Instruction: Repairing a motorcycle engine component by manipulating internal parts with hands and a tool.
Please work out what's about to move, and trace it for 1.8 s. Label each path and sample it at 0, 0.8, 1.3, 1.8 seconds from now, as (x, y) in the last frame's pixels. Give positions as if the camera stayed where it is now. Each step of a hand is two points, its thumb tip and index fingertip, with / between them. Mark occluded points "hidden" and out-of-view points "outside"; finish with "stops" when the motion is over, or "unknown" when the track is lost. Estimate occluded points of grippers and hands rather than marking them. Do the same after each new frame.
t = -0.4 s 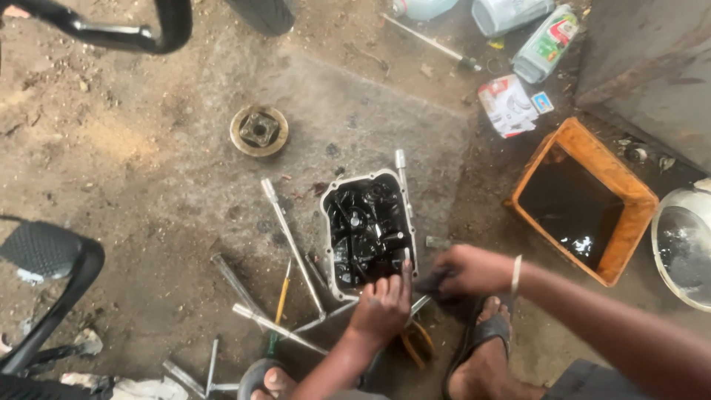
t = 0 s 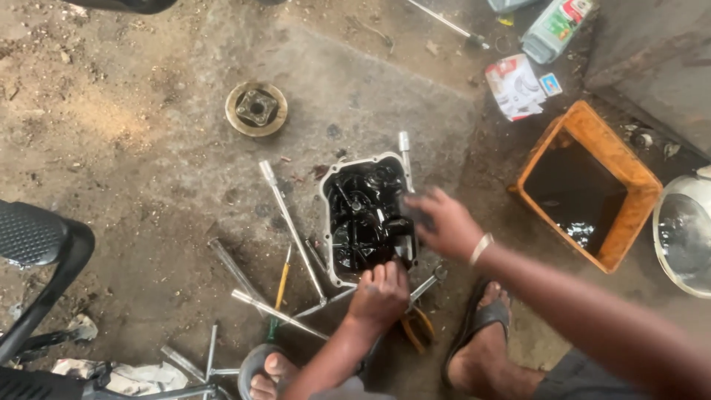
dark cleaning rag: (418, 210) (419, 332) (371, 149) (419, 199)
right hand: (420, 229)/(404, 203) (428, 338)/(422, 324) (382, 155)/(357, 157) (424, 219)/(396, 200)

